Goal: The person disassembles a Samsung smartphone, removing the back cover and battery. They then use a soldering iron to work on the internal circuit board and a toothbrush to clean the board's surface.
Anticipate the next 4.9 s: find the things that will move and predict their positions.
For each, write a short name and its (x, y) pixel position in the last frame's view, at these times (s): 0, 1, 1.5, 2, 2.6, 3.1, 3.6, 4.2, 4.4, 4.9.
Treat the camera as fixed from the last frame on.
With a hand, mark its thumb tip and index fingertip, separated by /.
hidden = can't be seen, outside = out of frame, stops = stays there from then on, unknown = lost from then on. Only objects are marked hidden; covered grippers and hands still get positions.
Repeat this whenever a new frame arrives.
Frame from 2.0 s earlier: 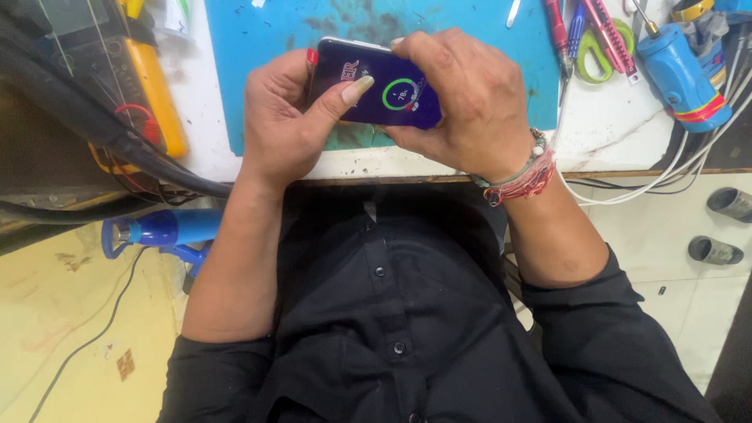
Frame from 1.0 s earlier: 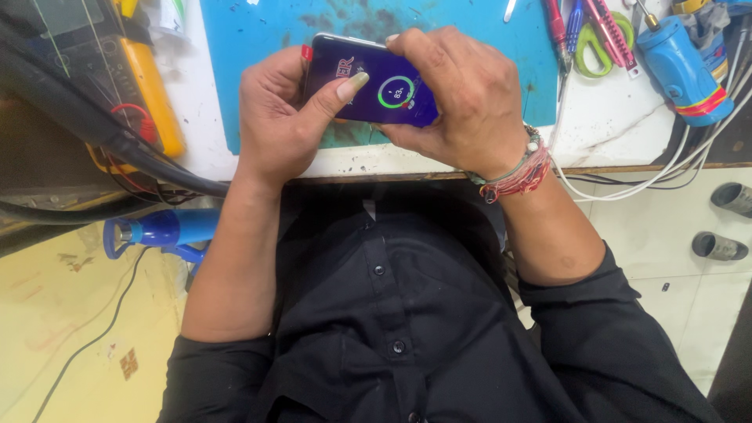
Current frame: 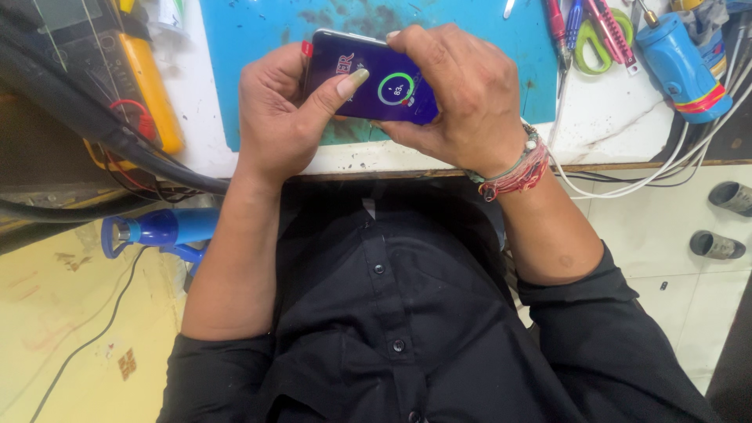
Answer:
Samsung smartphone: (377, 80) (377, 79) (378, 79) (379, 78) (378, 76) (376, 74) (377, 72) (377, 74) (378, 76) (385, 66)
white charging cable: (562, 176) (562, 176) (562, 176) (562, 176) (562, 176) (562, 176) (562, 176) (562, 176) (562, 176) (587, 197)
left hand: (355, 80)/(354, 68) (353, 80)/(355, 63) (352, 80)/(354, 63) (353, 79)/(354, 64) (353, 77)/(354, 62) (352, 75)/(354, 54) (352, 73)/(354, 56) (352, 74)/(354, 57) (352, 76)/(353, 57) (332, 58)/(335, 45)
right hand: (384, 113)/(401, 48) (387, 113)/(401, 48) (386, 112)/(402, 49) (389, 113)/(403, 50) (388, 111)/(402, 46) (389, 110)/(401, 43) (388, 110)/(399, 43) (385, 111)/(399, 41) (385, 115)/(397, 39) (473, 99)/(488, 72)

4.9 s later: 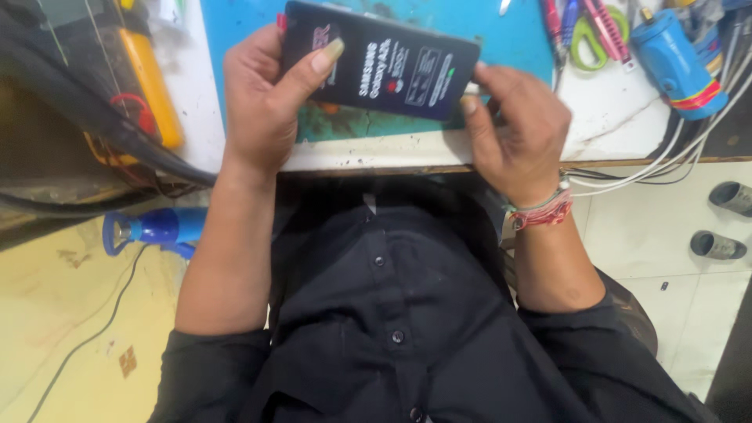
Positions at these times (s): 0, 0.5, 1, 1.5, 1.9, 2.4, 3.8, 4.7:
Samsung smartphone: (381, 63) (379, 74) (379, 75) (376, 67) (398, 70) (399, 78) (395, 82) (395, 93)
white charging cable: (582, 192) (580, 196) (521, 202) stops
red precision screwdriver: (551, 18) (551, 18) (551, 18) (551, 18) (551, 18) (551, 18) outside (719, 36)
left hand: (328, 55)/(332, 43) (327, 59)/(331, 50) (328, 67)/(331, 54) (325, 60)/(328, 46) (351, 86)/(347, 63) (363, 144)/(349, 73) (370, 114)/(342, 71) (561, 57)/(567, 6)
right hand: (468, 96)/(483, 70) (489, 106)/(493, 93) (457, 109)/(464, 64) (450, 145)/(455, 131) (465, 82)/(469, 58) (520, 63)/(525, 38) (590, 8)/(591, 8) (718, 34)/(729, 4)

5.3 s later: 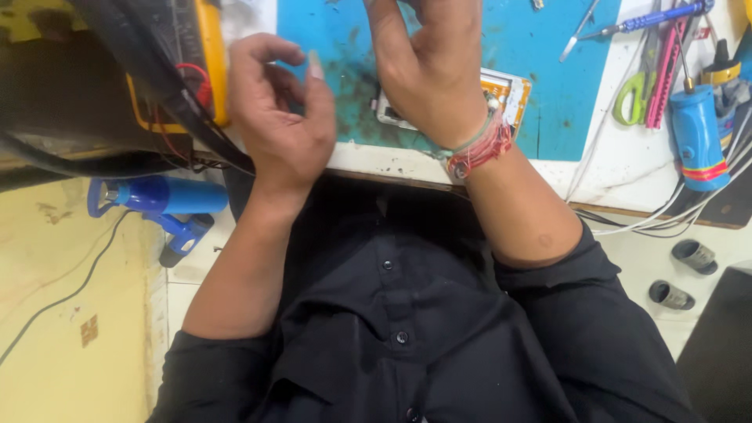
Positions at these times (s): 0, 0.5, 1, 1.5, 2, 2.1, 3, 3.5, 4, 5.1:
Samsung smartphone: (491, 101) (491, 101) (491, 101) (491, 101) (439, 90) (441, 89) (449, 93) stops
red precision screwdriver: hidden hidden (419, 37) (387, 67) (429, 31) (428, 29) (593, 42) (597, 57) (590, 57) (568, 66)
left hand: (318, 68)/(296, 62) (328, 68)/(299, 48) (351, 76)/(337, 67) (357, 87)/(348, 76) (403, 131)/(371, 38) (404, 132)/(375, 47) (402, 133)/(381, 75) stops

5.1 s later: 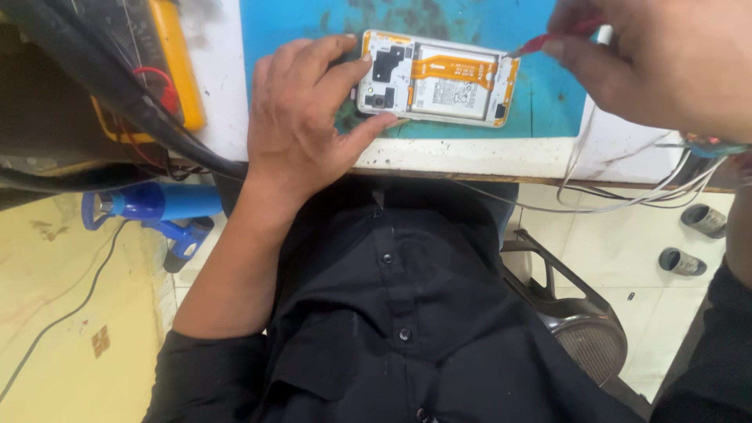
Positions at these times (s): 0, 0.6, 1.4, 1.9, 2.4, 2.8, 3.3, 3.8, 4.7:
Samsung smartphone: (437, 79) (441, 75) (439, 74) (434, 76) (403, 77) (403, 77) (403, 77) (433, 75) (375, 66)
red precision screwdriver: (558, 36) (560, 37) (553, 37) (502, 31) (437, 24) (373, 16) (389, 44) (379, 84) hidden
left hand: (390, 119)/(360, 65) (391, 118)/(363, 61) (388, 119)/(359, 65) (387, 122)/(359, 64) (350, 79)/(326, 63) (334, 62)/(309, 43) (351, 84)/(335, 61) (397, 110)/(365, 45) (383, 114)/(363, 50)

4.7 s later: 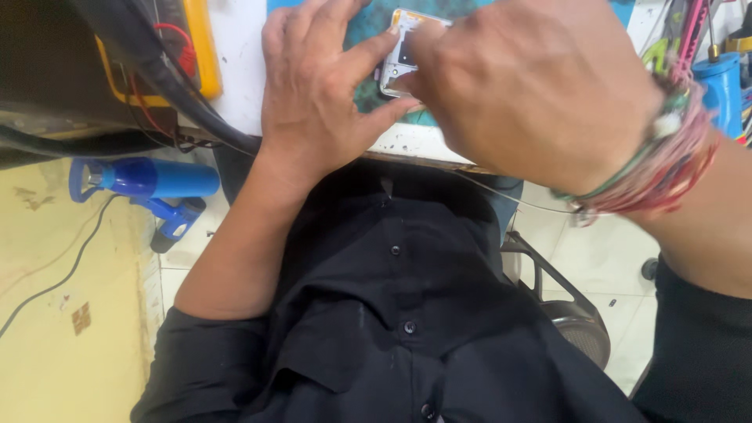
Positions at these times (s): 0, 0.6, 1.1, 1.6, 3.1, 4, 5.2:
Samsung smartphone: (405, 53) (400, 37) (436, 51) (471, 64) (442, 63) (463, 66) (485, 49)
red precision screwdriver: hidden hidden hidden hidden (468, 36) (517, 31) (437, 95)
left hand: (404, 104)/(390, 37) (395, 106)/(384, 43) (392, 101)/(379, 55) (390, 102)/(385, 43) (405, 110)/(388, 50) (401, 100)/(375, 97) (407, 106)/(404, 51)
right hand: (414, 75)/(454, 61) (418, 77)/(427, 59) (396, 98)/(381, 80) (383, 97)/(378, 73) (480, 41)/outside (539, 28)/outside (444, 116)/(452, 54)

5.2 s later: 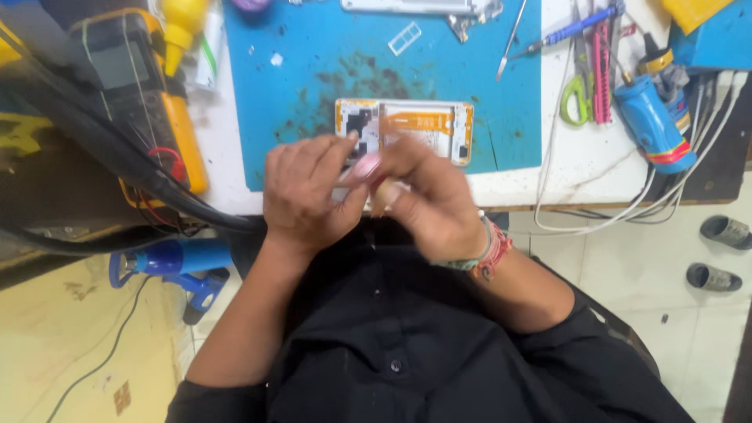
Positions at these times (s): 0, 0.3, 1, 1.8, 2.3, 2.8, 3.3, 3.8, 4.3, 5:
Samsung smartphone: (405, 130) (401, 138) (401, 159) (387, 172) (377, 183) (368, 190) (371, 202) (371, 191) (349, 131) (351, 105)
red precision screwdriver: (371, 172) (431, 101) (494, 86) stops
left hand: (364, 175)/(350, 136) (373, 172)/(347, 129) (377, 184)/(333, 128) (372, 185)/(386, 173) (363, 191)/(375, 173) (336, 180)/(353, 168) (355, 194)/(368, 181) (389, 206)/(411, 169) (281, 106)/(394, 110) (271, 70)/(397, 82)
right hand: (385, 184)/(379, 139) (433, 126)/(425, 98) (419, 229)/(433, 183) (445, 224)/(424, 201) (423, 238)/(413, 209) (415, 246)/(412, 217) (412, 241)/(402, 218) (413, 235)/(399, 219) (466, 190)/(456, 176) outside

